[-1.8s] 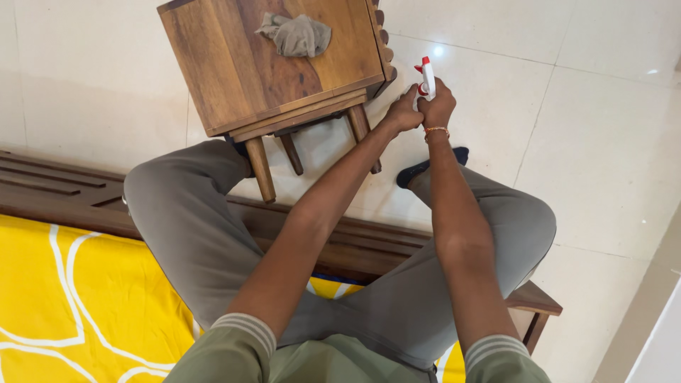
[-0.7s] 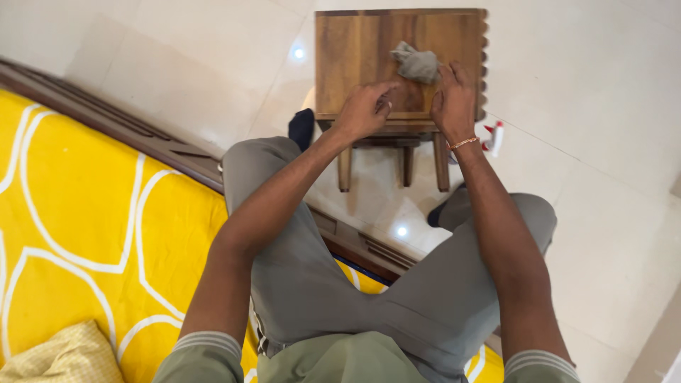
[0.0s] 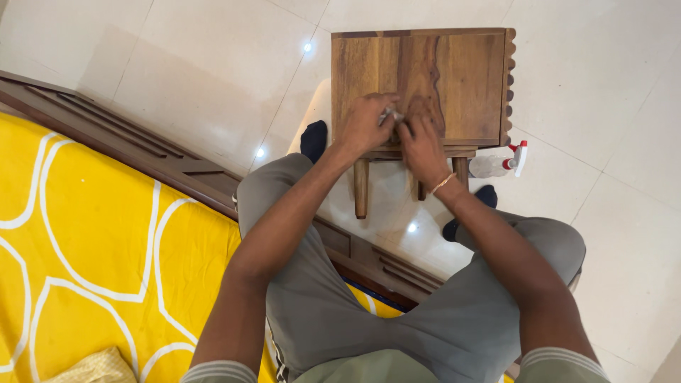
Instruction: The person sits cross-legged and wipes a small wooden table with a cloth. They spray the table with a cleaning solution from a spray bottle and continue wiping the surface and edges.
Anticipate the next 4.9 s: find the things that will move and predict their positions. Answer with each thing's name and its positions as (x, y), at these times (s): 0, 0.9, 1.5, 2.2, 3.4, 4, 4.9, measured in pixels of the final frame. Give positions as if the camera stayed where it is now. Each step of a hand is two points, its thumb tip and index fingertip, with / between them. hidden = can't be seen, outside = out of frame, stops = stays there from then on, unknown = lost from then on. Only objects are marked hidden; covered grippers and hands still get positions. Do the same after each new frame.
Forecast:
grey cleaning cloth: (396, 116) (463, 105) (432, 113) (368, 105) (396, 121) (412, 93) (398, 45)
left hand: (392, 115)/(399, 95) (404, 135)/(410, 119) (408, 150)/(427, 121) (360, 120)/(370, 106) (379, 152)/(399, 131) (412, 121)/(422, 101) (405, 65)/(408, 47)
right hand: (405, 137)/(399, 125) (464, 111)/(462, 101) (439, 141)/(434, 119) (463, 136)/(464, 119) (462, 141)/(463, 125) stops

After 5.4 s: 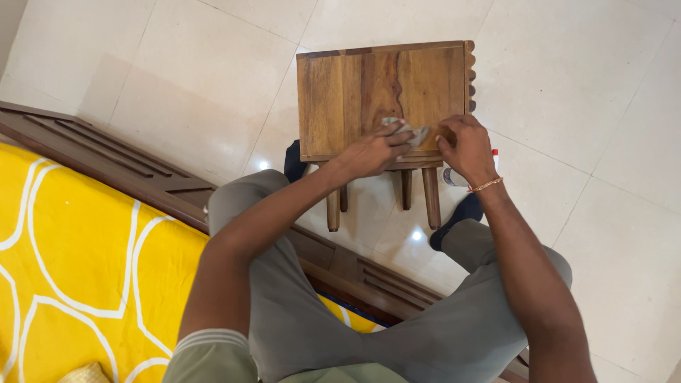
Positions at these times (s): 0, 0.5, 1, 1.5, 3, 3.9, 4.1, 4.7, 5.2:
grey cleaning cloth: (404, 133) (340, 71) (371, 114) (362, 140) (369, 75) (393, 103) (347, 133) (343, 106) (305, 62)
left hand: (397, 155)/(414, 146) (360, 97)/(359, 72) (372, 135)/(374, 119) (373, 174)/(369, 146) (321, 122)/(319, 119) (324, 127)/(326, 121) (325, 129)/(325, 121) (310, 97)/(313, 108) (291, 78)/(297, 85)
right hand: (441, 139)/(443, 124) (438, 142)/(440, 127) (440, 138)/(443, 124) (435, 136)/(436, 124) (378, 100)/(357, 90) (397, 130)/(382, 105) (359, 159)/(339, 145) (354, 131)/(336, 113) (315, 81)/(299, 72)

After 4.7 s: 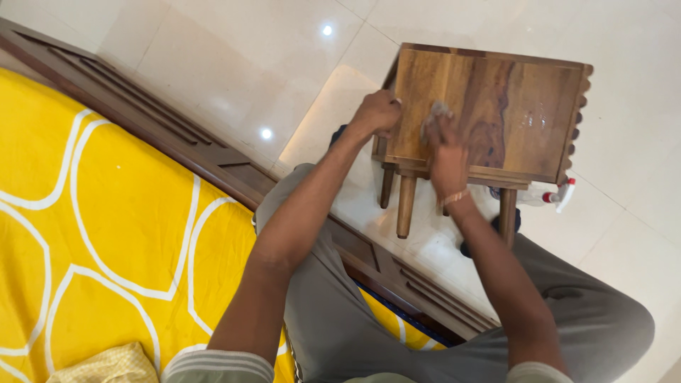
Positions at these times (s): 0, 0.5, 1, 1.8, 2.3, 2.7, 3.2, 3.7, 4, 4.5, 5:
grey cleaning cloth: (436, 118) (406, 57) (422, 124) (415, 115) (484, 65) (406, 79) (482, 116) (406, 134) (465, 148) (428, 128) (498, 133)
left hand: (400, 99)/(395, 108) (383, 71)/(380, 77) (394, 73)/(387, 75) (402, 75)/(393, 77) (404, 72)/(397, 79) (398, 61)/(397, 73) (408, 70)/(400, 77) (405, 70)/(400, 80) (410, 73)/(405, 82) (408, 74)/(403, 84) (411, 73)/(402, 78)
right hand: (440, 148)/(426, 124) (411, 81)/(396, 68) (427, 149)/(412, 137) (419, 144)/(407, 129) (474, 85)/(471, 68) (403, 109)/(396, 93) (486, 134)/(475, 120) (409, 160)/(399, 150) (468, 167)/(457, 156) (427, 150)/(417, 137) (490, 149)/(488, 136)

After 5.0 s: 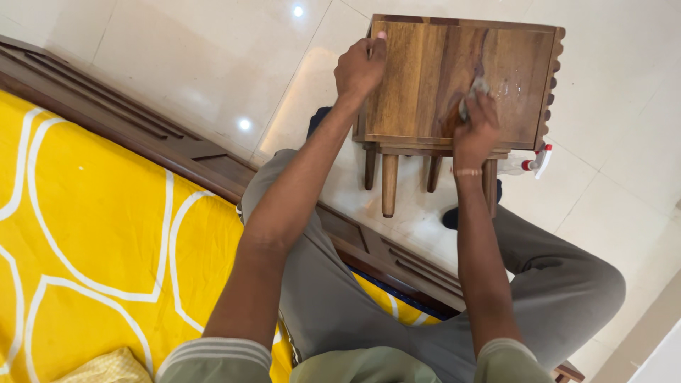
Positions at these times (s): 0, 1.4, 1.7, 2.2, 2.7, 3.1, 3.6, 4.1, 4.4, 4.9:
grey cleaning cloth: (475, 94) (396, 7) (497, 6) outside (381, 105) (419, 24) (381, 88) (474, 111) (400, 118) (428, 62)
left hand: (383, 35)/(374, 44) (382, 30)/(373, 41) (384, 30)/(376, 41) (371, 26)/(348, 30) (374, 28)/(356, 31) (377, 30)/(360, 31) (374, 33)/(348, 29) (378, 37)/(354, 31) stops
right hand: (468, 111)/(466, 98) (400, 39)/(392, 20) (495, 25)/(490, 7) (371, 23)/(371, 7) (391, 134)/(374, 120) (421, 45)/(408, 28) (387, 113)/(375, 103) (474, 136)/(468, 114) (389, 145)/(385, 130) (421, 92)/(415, 75)

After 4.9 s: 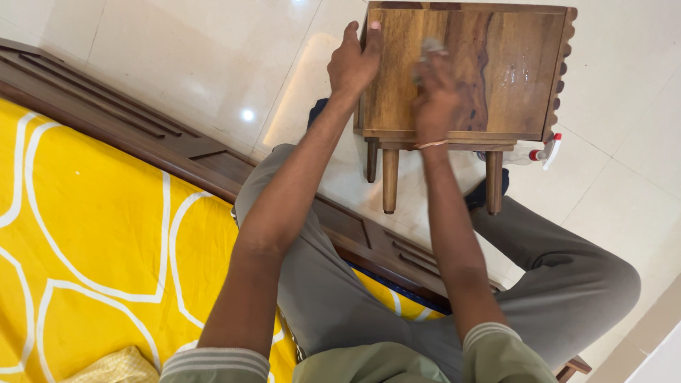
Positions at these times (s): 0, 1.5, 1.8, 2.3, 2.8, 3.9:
grey cleaning cloth: (430, 53) (442, 99) (391, 55) (476, 4) outside (435, 42)
left hand: (377, 28)/(352, 24) (378, 30)/(358, 23) (380, 31)/(359, 25) (380, 29)/(358, 26) (371, 19)/(351, 21) (370, 18)/(364, 32)
right hand: (423, 84)/(416, 67) (438, 122)/(430, 101) (389, 87)/(382, 69) (470, 21)/outside (424, 34)/(414, 12) (452, 53)/(431, 39)

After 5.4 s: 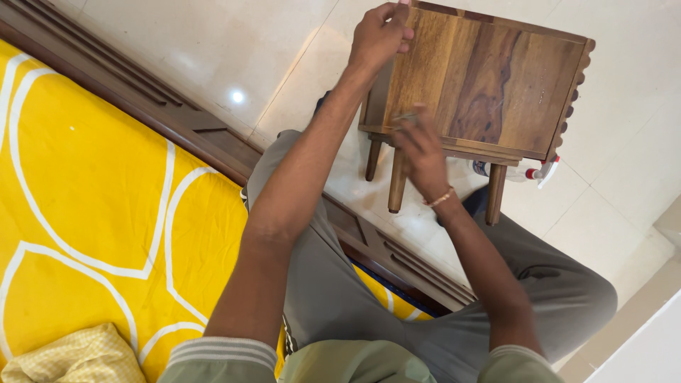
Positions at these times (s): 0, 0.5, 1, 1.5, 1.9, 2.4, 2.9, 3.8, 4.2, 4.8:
grey cleaning cloth: (405, 120) (463, 127) (392, 112) (444, 122) (414, 66) (498, 76) (417, 80) (530, 47) (518, 164) (488, 142)
left hand: (405, 4)/(408, 12) (417, 15)/(418, 16) (427, 19)/(420, 39) (427, 26)/(407, 19) (421, 22)/(403, 20) (423, 23)/(406, 21) (421, 20)/(405, 17) (428, 23)/(408, 14) (483, 96)/(483, 58) (491, 137)/(488, 124)
right hand: (413, 144)/(397, 133) (457, 150)/(454, 128) (395, 133)/(385, 117) (438, 149)/(431, 128) (404, 92)/(400, 78) (495, 102)/(495, 80) (407, 102)/(403, 86) (540, 56)/(541, 36) (525, 176)/(534, 154) (548, 162)/(563, 148)

